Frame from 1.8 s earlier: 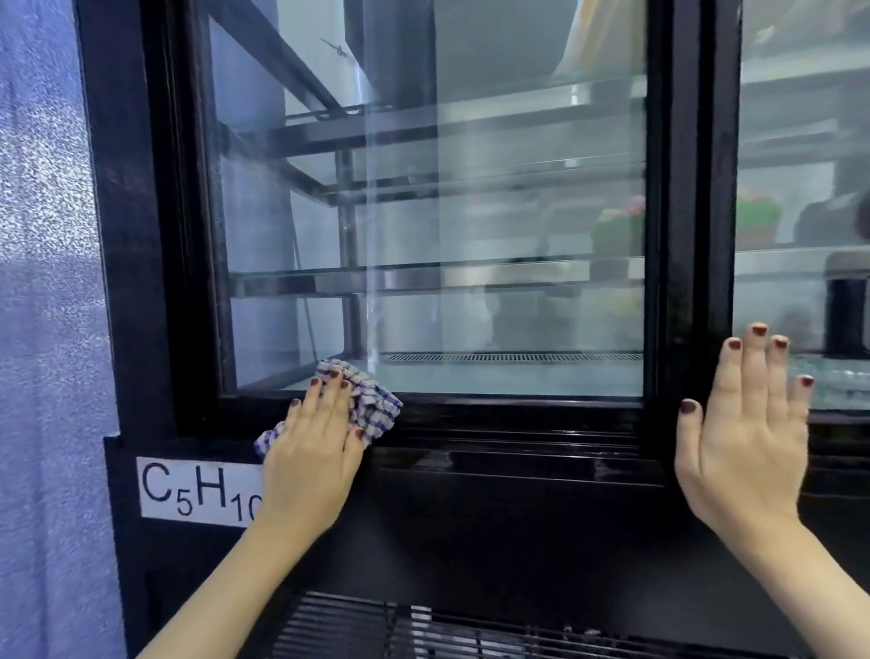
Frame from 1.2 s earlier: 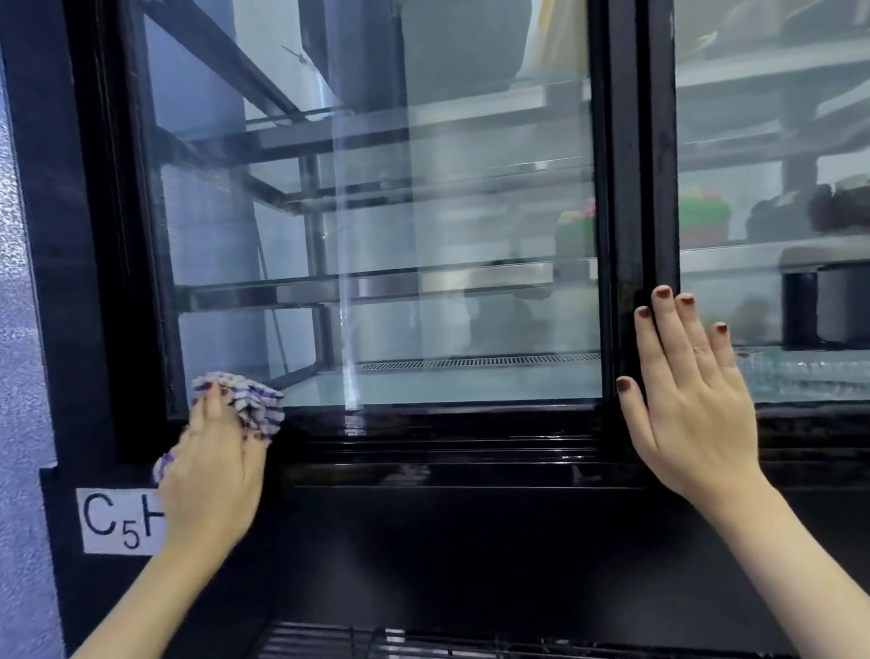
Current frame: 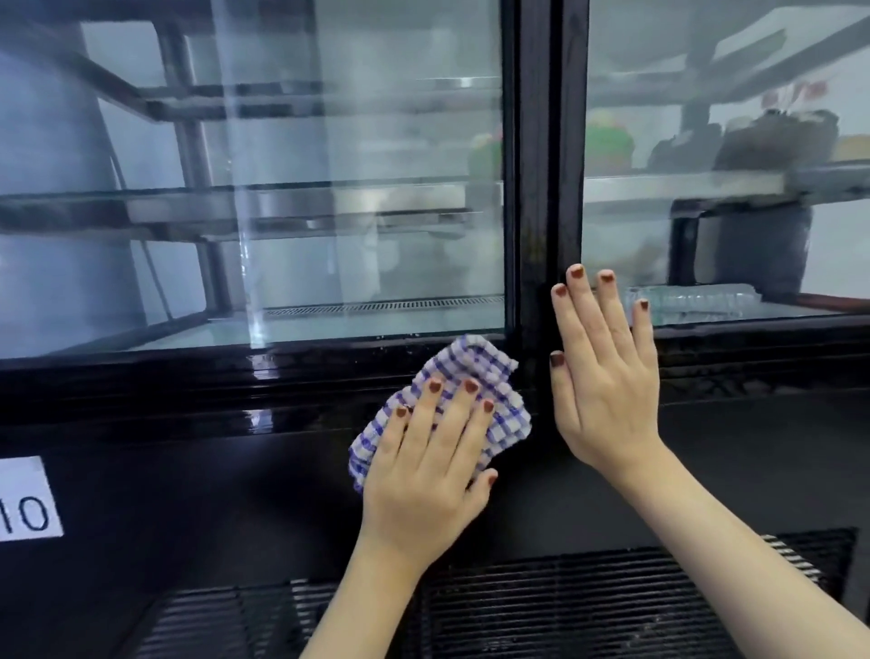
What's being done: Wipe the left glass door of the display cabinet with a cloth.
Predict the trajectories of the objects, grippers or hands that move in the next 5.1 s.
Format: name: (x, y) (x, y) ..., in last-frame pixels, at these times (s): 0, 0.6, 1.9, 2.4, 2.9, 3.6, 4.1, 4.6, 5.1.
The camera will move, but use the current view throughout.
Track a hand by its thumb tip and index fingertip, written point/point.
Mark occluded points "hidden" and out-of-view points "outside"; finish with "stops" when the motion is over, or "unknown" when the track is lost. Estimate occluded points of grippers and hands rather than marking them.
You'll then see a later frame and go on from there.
blue and white checkered cloth: (442, 416) (444, 497) (365, 467) outside outside outside outside outside outside
left hand: (482, 448)/(474, 391) (469, 517)/(482, 480) (393, 487)/(373, 430) outside outside outside outside outside outside
right hand: (563, 342)/(570, 277) (566, 342)/(568, 279) (549, 351)/(560, 287) (507, 351)/(539, 276) (437, 237)/(449, 155) (404, 17)/outside outside outside (509, 5)/outside

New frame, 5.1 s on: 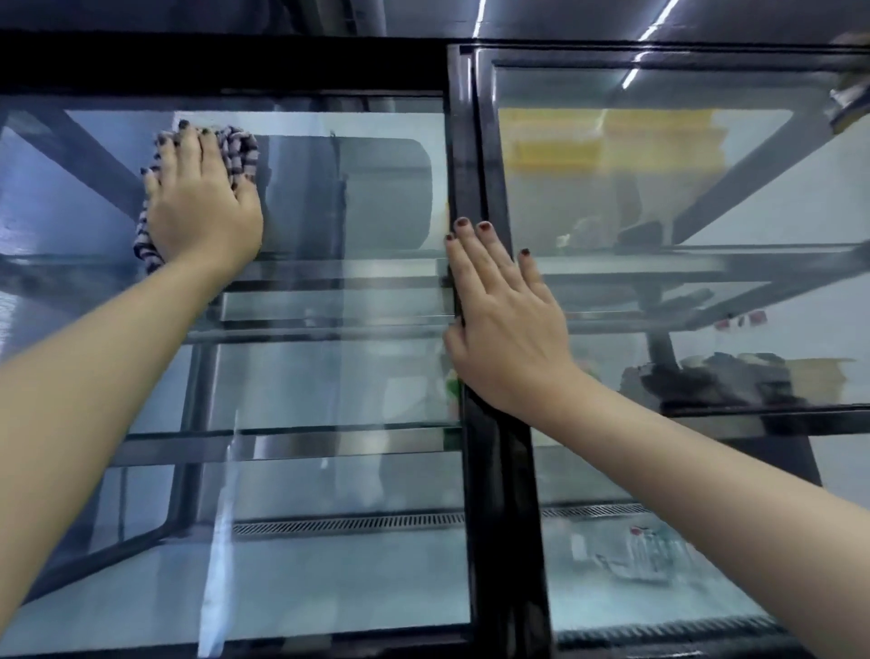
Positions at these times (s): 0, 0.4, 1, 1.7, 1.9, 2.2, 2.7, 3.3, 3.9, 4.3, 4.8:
blue and white checkered cloth: (198, 190) (235, 278) (252, 494) outside outside outside outside outside outside outside outside
left hand: (233, 173)/(194, 125) (271, 258)/(232, 208) (319, 466)/(234, 411) outside/(265, 615) outside outside outside outside outside outside outside
right hand: (454, 310)/(451, 221) (456, 303)/(455, 222) (459, 297)/(454, 226) (500, 451)/(489, 382) (509, 500)/(488, 427) (589, 518)/(564, 436) (817, 588)/(785, 502) (843, 457)/(798, 394) (865, 458)/(816, 389) (858, 455)/(813, 391) outside/(848, 421)

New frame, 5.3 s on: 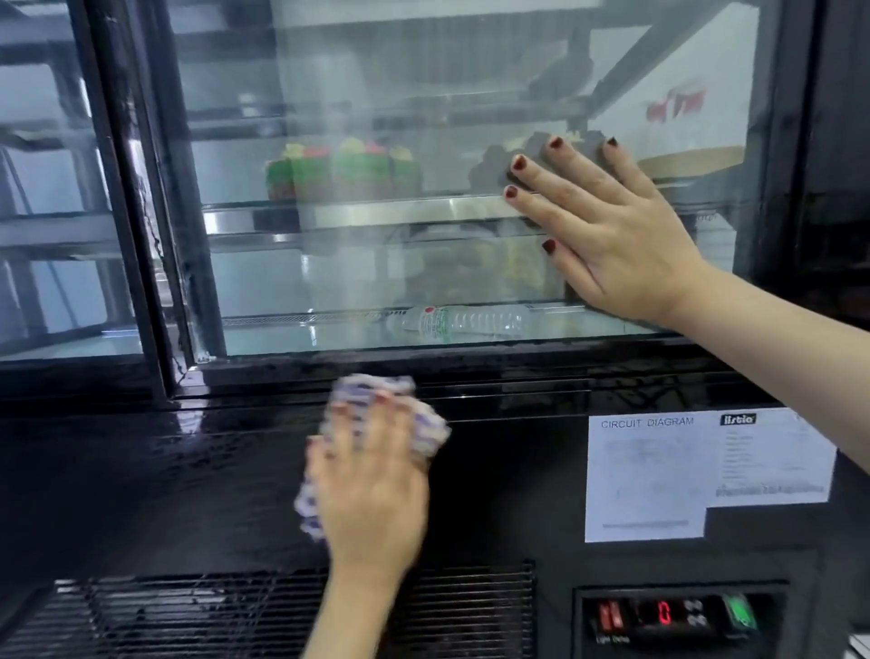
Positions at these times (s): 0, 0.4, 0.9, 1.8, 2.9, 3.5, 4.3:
blue and white checkered cloth: (370, 446) (377, 420) (288, 399) (331, 370) (698, 293) (599, 240) outside
left hand: (401, 454)/(384, 397) (418, 409)/(378, 357) (323, 391)/(289, 341) (375, 356)/(333, 303) (746, 299)/(756, 218) (644, 242)/(643, 167) outside
right hand: (547, 225)/(515, 174) (654, 169)/(645, 100) (662, 170)/(660, 97) (659, 173)/(654, 106) (774, 93)/(792, 8) (775, 95)/(788, 14) (665, 21)/outside

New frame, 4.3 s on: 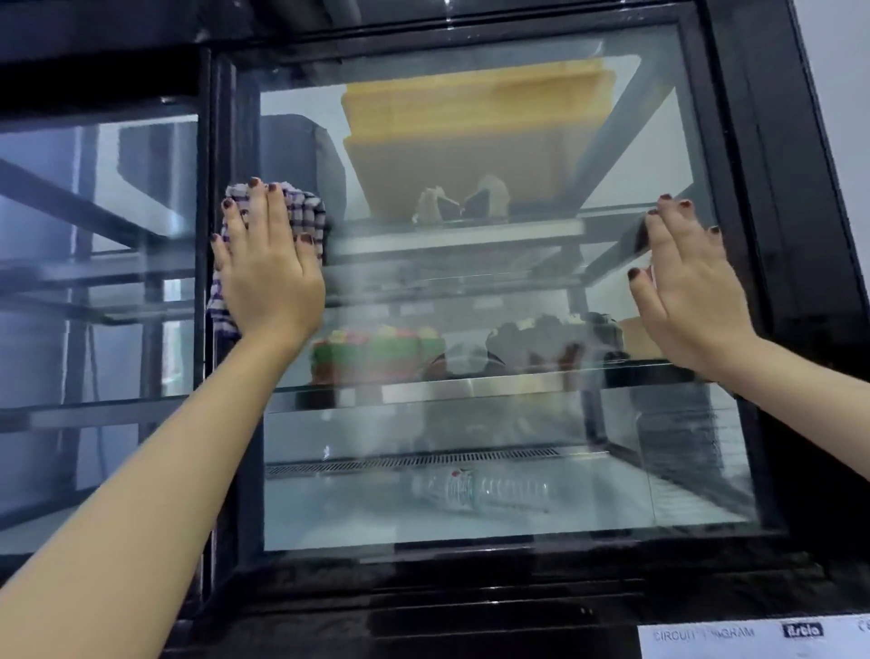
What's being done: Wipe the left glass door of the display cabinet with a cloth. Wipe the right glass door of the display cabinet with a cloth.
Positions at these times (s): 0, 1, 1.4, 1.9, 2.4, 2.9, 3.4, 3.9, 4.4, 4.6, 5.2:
blue and white checkered cloth: (268, 251) (265, 157) (374, 405) (348, 415) (332, 420) (323, 373) (336, 441) (355, 356) (261, 505) (237, 333) (231, 439)
left hand: (296, 237)/(267, 187) (291, 144)/(265, 93) (370, 402)/(389, 341) (345, 380)/(367, 329) (255, 277)/(252, 224) (234, 255)/(215, 195) (215, 236)/(199, 187) (214, 255)/(198, 207) (172, 332)/(168, 280) (139, 332)/(125, 287) (137, 333)/(118, 290)
right hand: (637, 268)/(652, 214) (468, 227)/(468, 180) (480, 318)/(478, 268) (379, 387)/(437, 320) (365, 392)/(355, 346) (296, 355)/(353, 288) (312, 413)/(334, 364) (332, 336)/(341, 292) (218, 521)/(255, 429) (194, 331)/(229, 258) (200, 436)/(238, 367)

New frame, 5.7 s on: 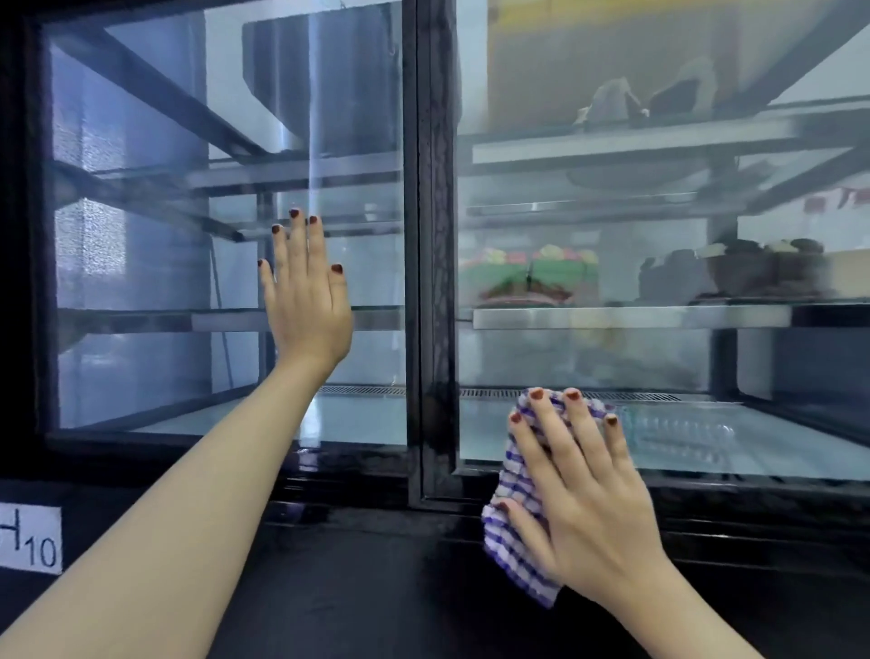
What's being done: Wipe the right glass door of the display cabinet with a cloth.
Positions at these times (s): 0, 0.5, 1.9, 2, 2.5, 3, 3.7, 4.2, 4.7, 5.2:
blue and white checkered cloth: (544, 492) (435, 475) (553, 127) (549, 105) outside outside outside outside outside outside
left hand: (327, 263)/(307, 214) (330, 276)/(309, 227) (342, 217)/(332, 180) (372, 157)/(358, 111) (455, 107)/(413, 50) (443, 115)/(415, 46) (439, 112)/(381, 71) (470, 73)/outside (508, 37)/outside (514, 41)/outside
right hand: (506, 483)/(528, 407) (406, 462)/(431, 389) (521, 106)/(545, 23) (517, 85)/outside outside outside outside outside outside outside

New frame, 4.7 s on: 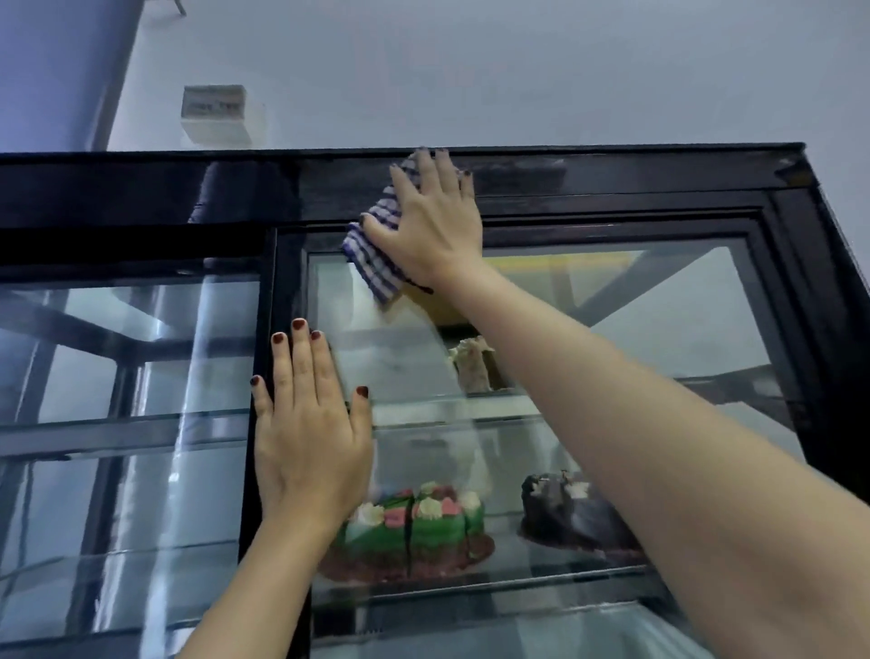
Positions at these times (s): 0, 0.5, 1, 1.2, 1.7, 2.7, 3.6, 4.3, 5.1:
blue and white checkered cloth: (401, 228) (642, 227) (477, 229) (481, 236) (532, 245) (720, 226) (768, 308) outside outside
left hand: (356, 384)/(307, 325) (362, 387)/(310, 331) (357, 387)/(308, 331) (356, 389)/(309, 332) (361, 390)/(308, 332) (409, 444)/(369, 383) (408, 444)/(366, 382) (390, 500)/(361, 430) (332, 395)/(311, 339)
right hand: (367, 216)/(397, 167) (637, 192)/(662, 161) (426, 217)/(461, 184) (427, 243)/(469, 175) (502, 222)/(517, 184) (709, 199)/(716, 173) (752, 300)/(760, 259) outside outside

